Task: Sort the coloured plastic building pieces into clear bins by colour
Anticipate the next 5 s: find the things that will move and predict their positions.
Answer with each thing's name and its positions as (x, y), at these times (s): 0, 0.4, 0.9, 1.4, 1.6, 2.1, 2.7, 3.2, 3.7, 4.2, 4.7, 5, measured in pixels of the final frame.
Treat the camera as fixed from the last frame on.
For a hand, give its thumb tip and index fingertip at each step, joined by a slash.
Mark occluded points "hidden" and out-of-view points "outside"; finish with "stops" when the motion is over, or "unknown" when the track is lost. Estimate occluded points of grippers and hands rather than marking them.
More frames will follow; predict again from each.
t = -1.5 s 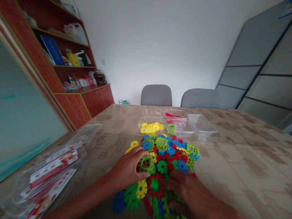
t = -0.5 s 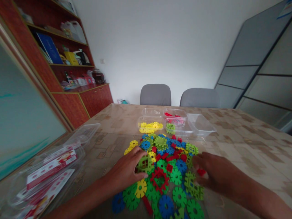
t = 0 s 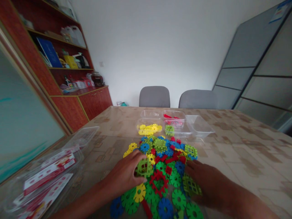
light green lattice square piece: (143, 168) (144, 168) (144, 168) (144, 168) (144, 168) (147, 162) (176, 121) (173, 128) hidden hidden hidden hidden
light green lattice square piece: (192, 186) (194, 187) (193, 190) (190, 185) (191, 185) (192, 178) (188, 123) (183, 125) (180, 130) stops
left hand: (142, 180)/(147, 160) (142, 180)/(147, 160) (142, 180)/(147, 160) (142, 181)/(148, 160) (142, 180)/(147, 160) (145, 174)/(150, 153) (178, 122)/(175, 120) (165, 125)/(166, 123) (146, 146)/(150, 144) (139, 141)/(143, 140) (132, 162)/(137, 157) (129, 167)/(135, 157)
right hand: (198, 197)/(181, 173) (206, 197)/(182, 180) (197, 180)/(187, 179) (201, 199)/(183, 176) (200, 197)/(183, 177) (204, 189)/(181, 169) (190, 130)/(185, 123) (182, 126)/(180, 122) (171, 130)/(170, 127) (179, 135)/(173, 138) (169, 214)/(167, 211) (167, 182)/(161, 183)

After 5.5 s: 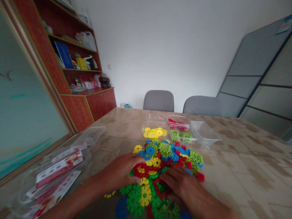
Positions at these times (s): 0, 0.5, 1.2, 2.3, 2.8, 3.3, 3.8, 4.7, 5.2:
red toothed square frame piece: (162, 185) (166, 186) hidden (195, 165) (201, 157) (187, 117) (184, 122) hidden hidden
red toothed square frame piece: (141, 170) (146, 176) (142, 177) (154, 174) (168, 171) (182, 167) (174, 118) (177, 122) hidden
left hand: (138, 181)/(146, 163) (147, 174)/(150, 171) (135, 156)/(137, 158) (152, 176)/(156, 177) (183, 194)/(184, 196) (184, 175)/(186, 172) (180, 122)/(178, 121) (136, 149)/(137, 144) (150, 162)/(152, 155)
right hand: (167, 195)/(160, 183) (173, 199)/(167, 183) (146, 189)/(144, 171) (198, 173)/(190, 160) (202, 163)/(196, 153) (187, 118)/(187, 114) (194, 129)/(190, 130) (191, 147)/(186, 145) (184, 161)/(178, 155)

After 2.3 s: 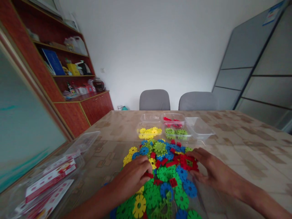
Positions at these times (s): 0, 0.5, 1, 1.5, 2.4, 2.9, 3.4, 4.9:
red toothed square frame piece: (188, 162) (194, 153) (180, 114) (177, 120) hidden hidden hidden hidden
red toothed square frame piece: (149, 175) (163, 170) (177, 165) (167, 116) (171, 120) hidden hidden hidden
bunch of green snowflake discs: hidden hidden hidden hidden hidden (177, 185) (176, 184) (183, 199)
left hand: (147, 178)/(150, 178) (179, 192)/(180, 194) (179, 173)/(181, 170) (173, 120)/(172, 119) (130, 151)/(132, 146) (144, 163)/(147, 155) (127, 191)/(132, 176) (116, 193)/(126, 190)
right hand: (192, 170)/(184, 157) (196, 159)/(190, 150) (180, 115)/(180, 112) (188, 126)/(185, 127) (185, 144)/(181, 143) (178, 159)/(173, 153) (181, 192)/(170, 175) (193, 205)/(180, 195)

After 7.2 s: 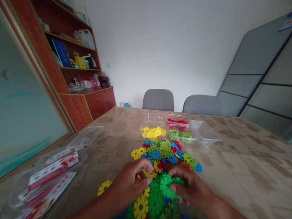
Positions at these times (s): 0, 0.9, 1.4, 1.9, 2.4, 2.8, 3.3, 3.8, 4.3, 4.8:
bunch of green snowflake discs: (170, 186) (155, 117) (156, 120) stops
bunch of yellow snowflake discs: hidden hidden hidden (161, 171) (167, 176) (165, 180) (161, 178) (158, 177) (166, 191) (163, 184)
bunch of yellow snowflake discs: hidden hidden hidden (135, 178) (137, 175) (134, 179) (135, 179) (133, 201) (139, 202) (141, 197)
left hand: (148, 180)/(151, 176) (135, 155)/(137, 157) (138, 168)/(143, 153) (138, 176)/(145, 163) (142, 178)/(142, 177) (137, 185)/(140, 186) (132, 185)/(139, 171) (135, 204)/(138, 200) (130, 213)/(141, 202) (137, 203)/(143, 192)
right hand: (170, 188)/(169, 181) (160, 111)/(160, 110) (187, 153)/(181, 148) (172, 170)/(164, 167) (165, 177)/(166, 186) (167, 183)/(161, 186) (163, 183)/(155, 170) (160, 182)/(154, 174) (170, 190)/(169, 189) (169, 184)/(167, 181)

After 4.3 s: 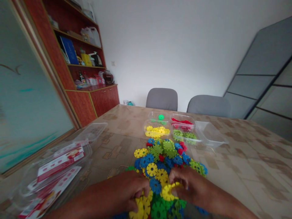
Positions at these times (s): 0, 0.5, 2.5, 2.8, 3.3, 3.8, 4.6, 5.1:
bunch of yellow snowflake discs: (169, 191) (167, 184) (168, 187) (165, 196) (163, 191) (195, 141) (205, 137) (205, 137)
bunch of yellow snowflake discs: (142, 201) (144, 195) (135, 209) (142, 201) (156, 190) (195, 141) (205, 137) (205, 137)
left hand: (133, 210)/(144, 201) (140, 201)/(146, 191) (132, 213)/(138, 204) (135, 204)/(140, 196) (157, 203)/(149, 184) (150, 178)/(153, 175) (134, 160)/(137, 155) (144, 174)/(152, 159)
right hand: (173, 190)/(173, 189) (172, 185)/(170, 181) (172, 186)/(174, 189) (168, 193)/(171, 195) (164, 196)/(164, 187) (195, 139)/(193, 136) (197, 145)/(194, 147) (173, 170)/(169, 158)

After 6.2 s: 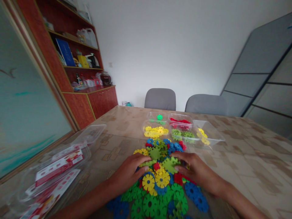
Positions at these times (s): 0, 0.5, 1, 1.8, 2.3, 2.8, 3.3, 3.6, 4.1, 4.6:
light green lattice square piece: (147, 164) (153, 177) (151, 180) (148, 152) (154, 153) (156, 155) (158, 144) (183, 128) (181, 131) (181, 131)
light green solid toothed piece: (170, 165) (171, 163) (171, 163) (172, 165) (188, 146) (185, 129) (179, 133) hidden hidden hidden
left hand: (148, 167)/(152, 161) (148, 172)/(156, 166) (148, 201)/(157, 167) (149, 158)/(152, 143) (151, 162)/(158, 148) (152, 164)/(160, 149) (157, 151)/(163, 136) (184, 135)/(187, 125) (179, 131)/(182, 126) (158, 147)/(162, 145)
right hand: (176, 168)/(169, 160) (185, 152)/(182, 151) (178, 160)/(172, 153) (176, 175)/(168, 157) (190, 153)/(184, 140) (185, 133)/(182, 126) (192, 133)/(189, 131) (202, 130)/(199, 129) (202, 131)/(196, 131) (181, 125)/(181, 122)

